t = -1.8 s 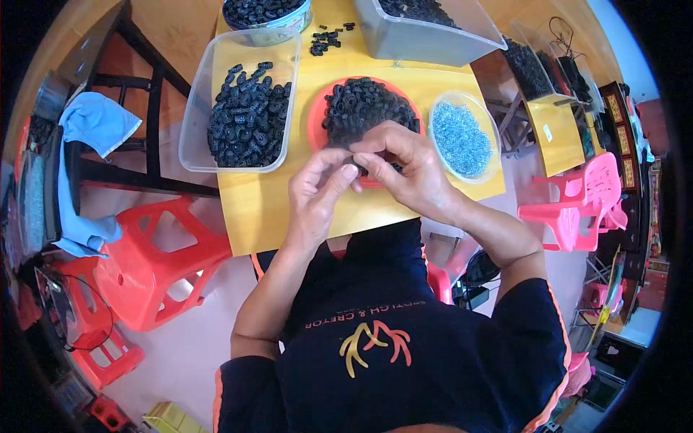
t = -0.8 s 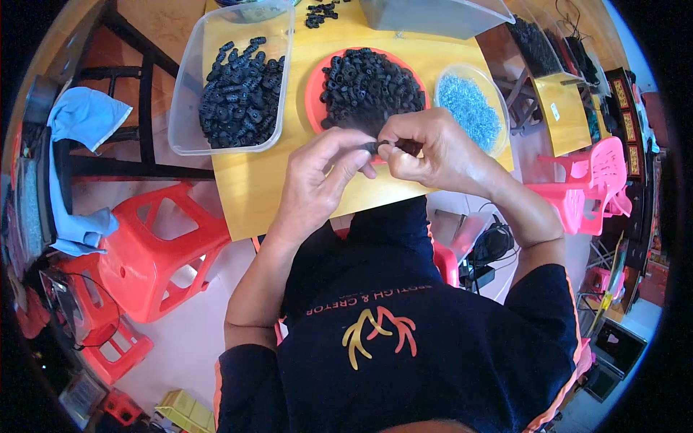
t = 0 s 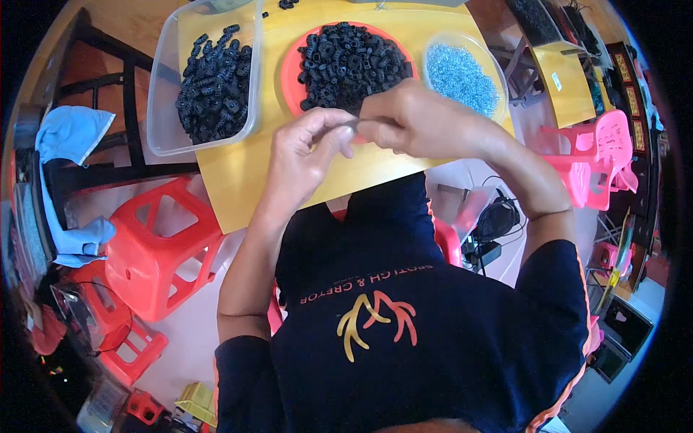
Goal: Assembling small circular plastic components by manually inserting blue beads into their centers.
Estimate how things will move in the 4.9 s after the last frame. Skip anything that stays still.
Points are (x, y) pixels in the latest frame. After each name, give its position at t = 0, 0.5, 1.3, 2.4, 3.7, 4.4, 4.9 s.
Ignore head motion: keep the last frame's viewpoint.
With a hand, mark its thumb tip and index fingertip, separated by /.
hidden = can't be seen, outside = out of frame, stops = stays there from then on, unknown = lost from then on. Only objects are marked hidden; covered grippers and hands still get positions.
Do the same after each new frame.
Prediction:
black oval plastic component: (352, 127) (369, 124) (363, 130) (376, 138) hidden hidden hidden
black oval plastic component: hidden hidden hidden hidden hidden (309, 85) (342, 106)
left hand: (347, 131)/(353, 126) (365, 134)/(367, 115) (364, 138)/(365, 111) (368, 149)/(372, 124) (312, 114)/(309, 98) (304, 115)/(301, 98) (335, 121)/(328, 99)
right hand: (369, 127)/(380, 123) (381, 114)/(353, 131) (382, 115)/(358, 124) (397, 107)/(355, 149) (333, 78)/(333, 72) (318, 94)/(318, 79) (354, 115)/(346, 95)

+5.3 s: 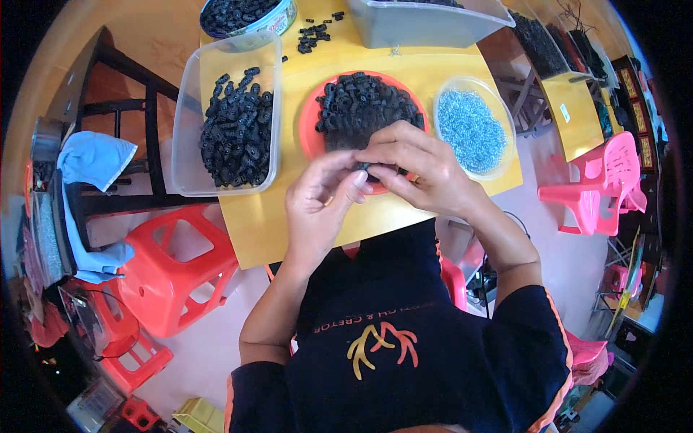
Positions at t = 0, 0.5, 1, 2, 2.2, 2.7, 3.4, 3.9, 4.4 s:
black oval plastic component: (363, 168) (347, 165) (343, 165) (375, 182) (381, 181) (418, 176) (397, 183) (385, 179) (376, 177)
small translucent blue bead: hidden hidden hidden hidden hidden (437, 176) (408, 183) hidden hidden
left hand: (361, 175)/(356, 157) (341, 172)/(345, 159) (337, 174)/(340, 158) (368, 190)/(374, 175) (375, 187)/(380, 172) (410, 179)/(416, 169) (386, 186)/(396, 175) (380, 187)/(386, 173) (368, 182)/(377, 170)
right hand: (377, 171)/(367, 155) (298, 50)/(300, 48) (427, 99)/(423, 89) (471, 146)/(465, 139) (477, 137)/(474, 131) (451, 174)/(439, 168) (420, 178)/(411, 176) (399, 188)/(401, 178) (347, 99)/(349, 96)

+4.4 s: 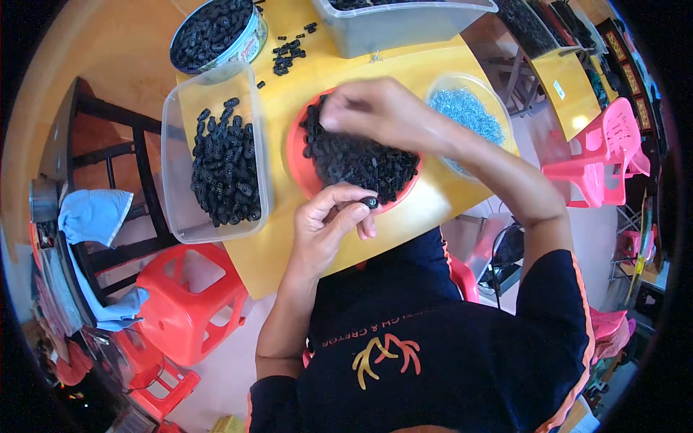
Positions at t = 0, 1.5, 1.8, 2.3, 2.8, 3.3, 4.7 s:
black oval plastic component: (369, 202) (359, 197) (368, 211) (369, 209) (362, 208) (359, 200) (372, 216)
left hand: (362, 209)/(370, 195) (351, 206)/(355, 187) (360, 216)/(363, 201) (365, 216)/(368, 204) (355, 213)/(358, 199) (351, 204)/(352, 188) (371, 222)/(369, 202)
right hand: (329, 125)/(331, 120) (383, 195)/(375, 188) (385, 212)/(380, 203) (387, 213)/(386, 203) (383, 217)/(386, 213) (378, 204)/(388, 197) (388, 195)/(373, 226)

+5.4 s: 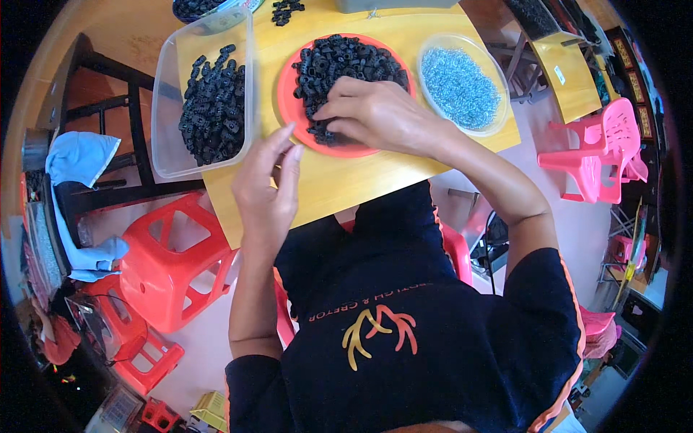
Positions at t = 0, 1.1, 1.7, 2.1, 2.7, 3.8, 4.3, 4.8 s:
black oval plastic component: hidden (368, 127) (362, 136) (363, 137) (359, 136) (401, 136) (378, 139) (345, 136)
small translucent blue bead: hidden hidden hidden hidden hidden (420, 128) (384, 136) hidden
left hand: (295, 152)/(291, 128) (364, 135)/(366, 116) (356, 141)/(360, 128) (358, 145)/(361, 130) (357, 145)/(359, 128) (400, 147)/(399, 130) (379, 149)/(376, 138) (347, 145)/(343, 134)
right hand: (340, 125)/(331, 115) (385, 133)/(377, 123) (478, 115)/(477, 109) (449, 99)/(446, 89) (461, 106)/(459, 98) (434, 122)/(426, 117) (397, 144)/(394, 131) (315, 34)/(307, 29)

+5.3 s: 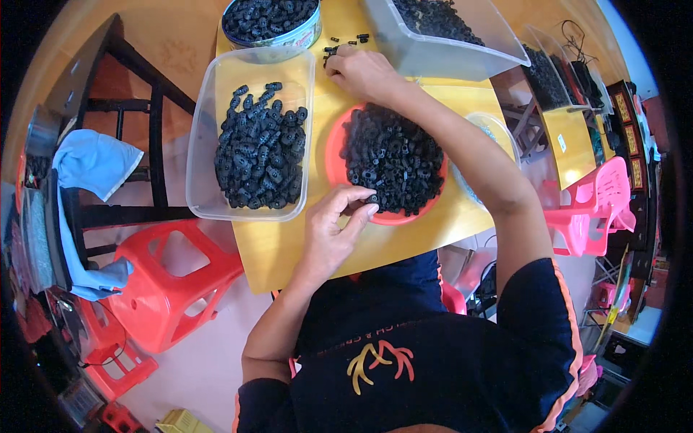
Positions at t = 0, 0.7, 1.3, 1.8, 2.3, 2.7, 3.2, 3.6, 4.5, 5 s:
black oval plastic component: (371, 199) (377, 195) (393, 205) (398, 212) (399, 219) (402, 222) (402, 221) (400, 219) (398, 212) (404, 220)
left hand: (374, 208)/(371, 195) (377, 205)/(375, 189) (389, 213)/(390, 200) (391, 219)/(393, 206) (392, 227)/(396, 215) (393, 230)/(398, 218) (395, 227)/(400, 215) (389, 223)/(396, 211) (392, 218)/(394, 203) (395, 225)/(398, 211)
right hand: (337, 77)/(333, 69) (400, 144)/(383, 135) (415, 202)/(401, 196) (414, 211)/(407, 206) (413, 226)/(410, 221) (418, 231)/(413, 226) (417, 227)/(418, 221) (416, 230)/(417, 224) (438, 214)/(420, 198) (427, 221)/(416, 211)

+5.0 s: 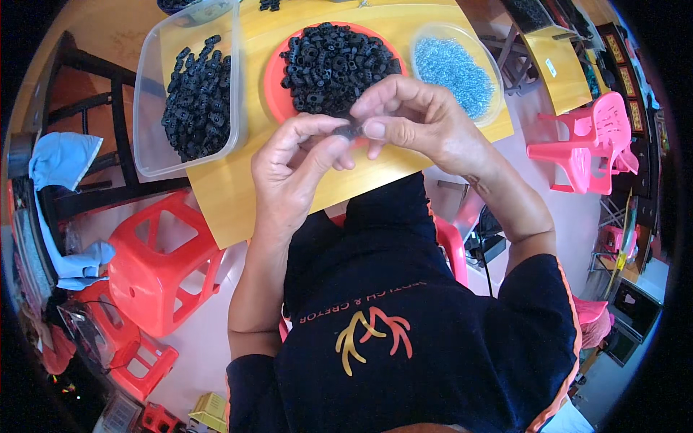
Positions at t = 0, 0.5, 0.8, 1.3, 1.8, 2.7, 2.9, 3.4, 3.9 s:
black oval plastic component: (346, 132) (351, 145) (349, 142) (352, 148) (355, 136) (352, 124) (356, 130) (346, 126) hidden
left hand: (340, 142)/(341, 125) (344, 150)/(348, 138) (342, 150)/(345, 137) (347, 155)/(350, 144) (350, 147)/(350, 133) (350, 134)/(349, 111) (356, 138)/(354, 117) (345, 133)/(347, 114) (361, 140)/(365, 120)
right hand: (371, 126)/(358, 118) (370, 144)/(369, 139) (368, 142)/(368, 143) (373, 159)/(376, 146) (369, 139)/(370, 149) (371, 97)/(358, 131) (375, 104)/(353, 130) (370, 99)/(361, 144) (377, 107)/(359, 138)

